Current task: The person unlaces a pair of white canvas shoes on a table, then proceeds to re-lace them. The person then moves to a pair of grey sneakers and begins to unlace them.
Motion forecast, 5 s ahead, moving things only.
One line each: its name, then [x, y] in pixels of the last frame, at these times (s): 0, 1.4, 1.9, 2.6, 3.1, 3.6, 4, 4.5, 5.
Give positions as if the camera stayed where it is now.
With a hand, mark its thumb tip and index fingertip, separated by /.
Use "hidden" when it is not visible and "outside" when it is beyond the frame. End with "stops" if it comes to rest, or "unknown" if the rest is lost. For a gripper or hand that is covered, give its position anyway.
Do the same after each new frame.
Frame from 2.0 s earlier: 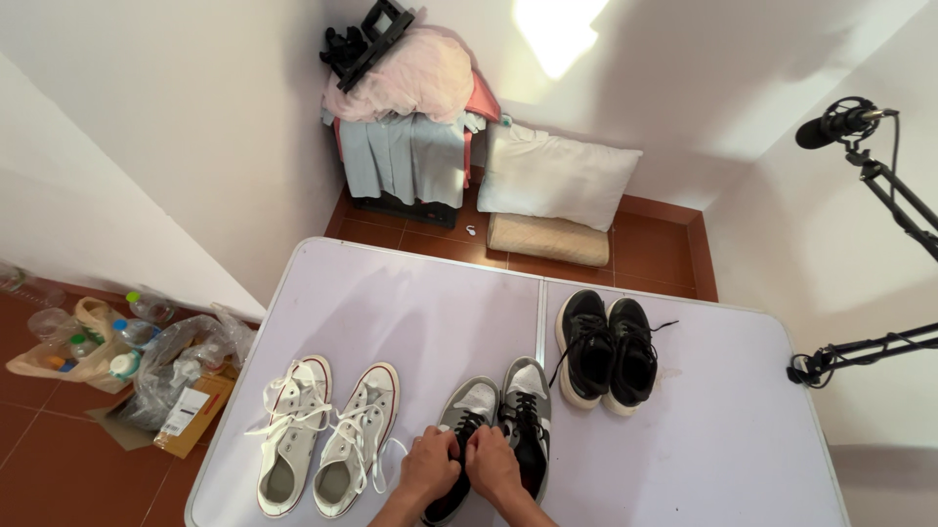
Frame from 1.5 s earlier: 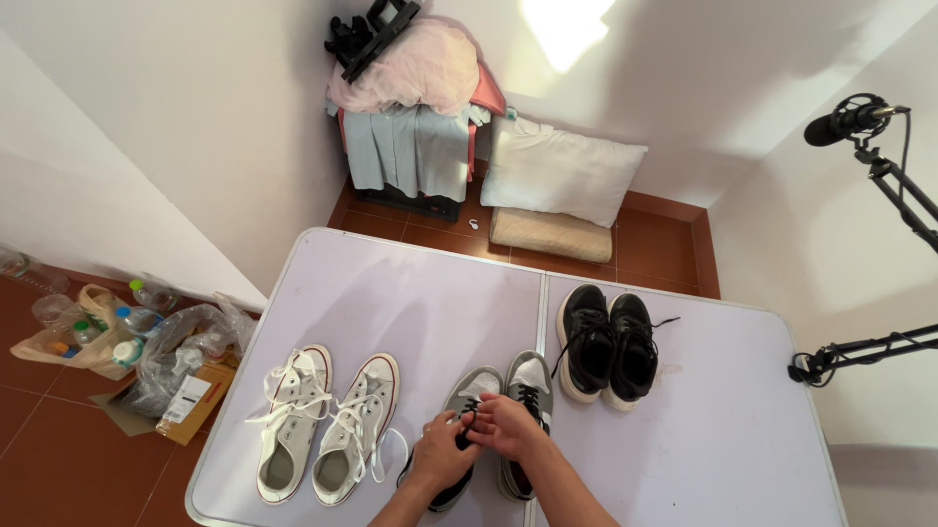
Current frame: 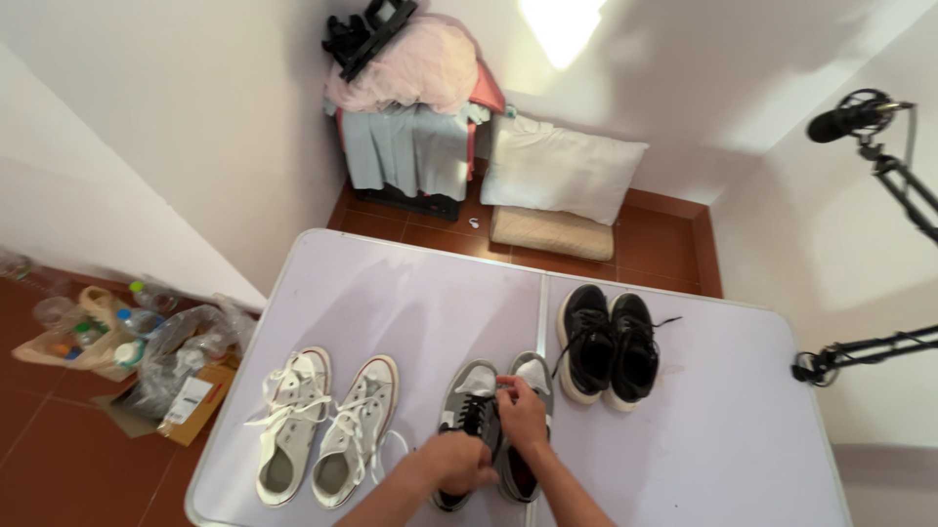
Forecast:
black shoelace: [476, 416] [469, 425] [465, 423] [481, 423] [492, 406] [499, 399] [484, 415] [481, 422] [479, 422]
left hand: [485, 474]/[472, 471] [460, 438]/[459, 430] [452, 435]/[455, 424] [478, 397]/[476, 412] [492, 387]/[484, 395] [459, 423]/[463, 421] [456, 427]/[454, 428] [462, 430]/[461, 429] [464, 411]/[461, 396]
right hand: [501, 392]/[501, 381] [471, 432]/[478, 433] [472, 428]/[478, 423] [477, 434]/[484, 435] [501, 410]/[495, 398] [529, 368]/[536, 356] [479, 446]/[485, 429] [478, 452]/[483, 432] [471, 447]/[478, 435]

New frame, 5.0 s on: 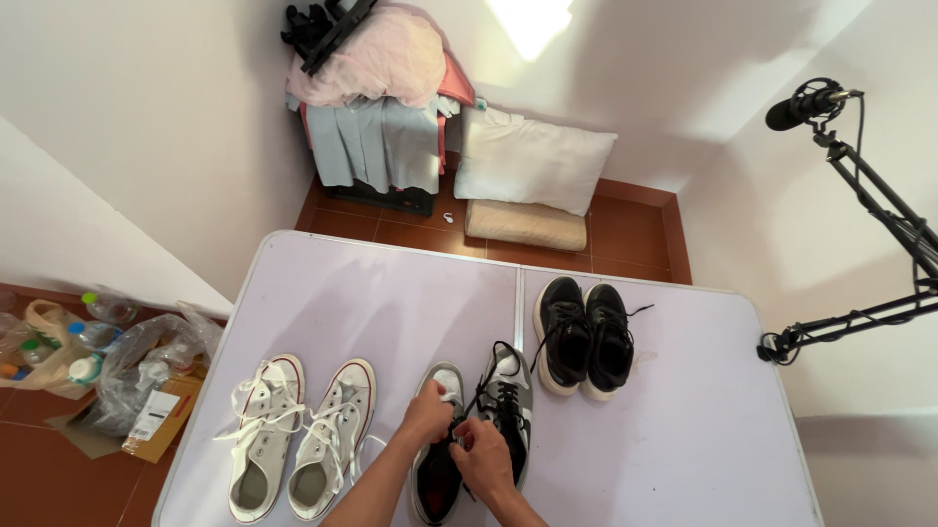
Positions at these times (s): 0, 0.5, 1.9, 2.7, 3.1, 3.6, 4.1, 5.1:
grey and black sneaker: [437, 442] [443, 436] [447, 431] [451, 425] [445, 427] [443, 437] [443, 443] [438, 466]
left hand: [444, 411]/[440, 395] [422, 398]/[425, 380] [448, 356]/[444, 365] [465, 501]/[457, 501] [448, 416]/[450, 401] [443, 426]/[441, 413] [432, 431]/[438, 421] [454, 425]/[447, 407]
right hand: [452, 446]/[459, 433] [445, 421]/[449, 431] [485, 408]/[483, 400] [462, 419]/[468, 386] [480, 411]/[482, 399] [462, 440]/[469, 434] [473, 458]/[480, 443] [455, 487]/[467, 473]

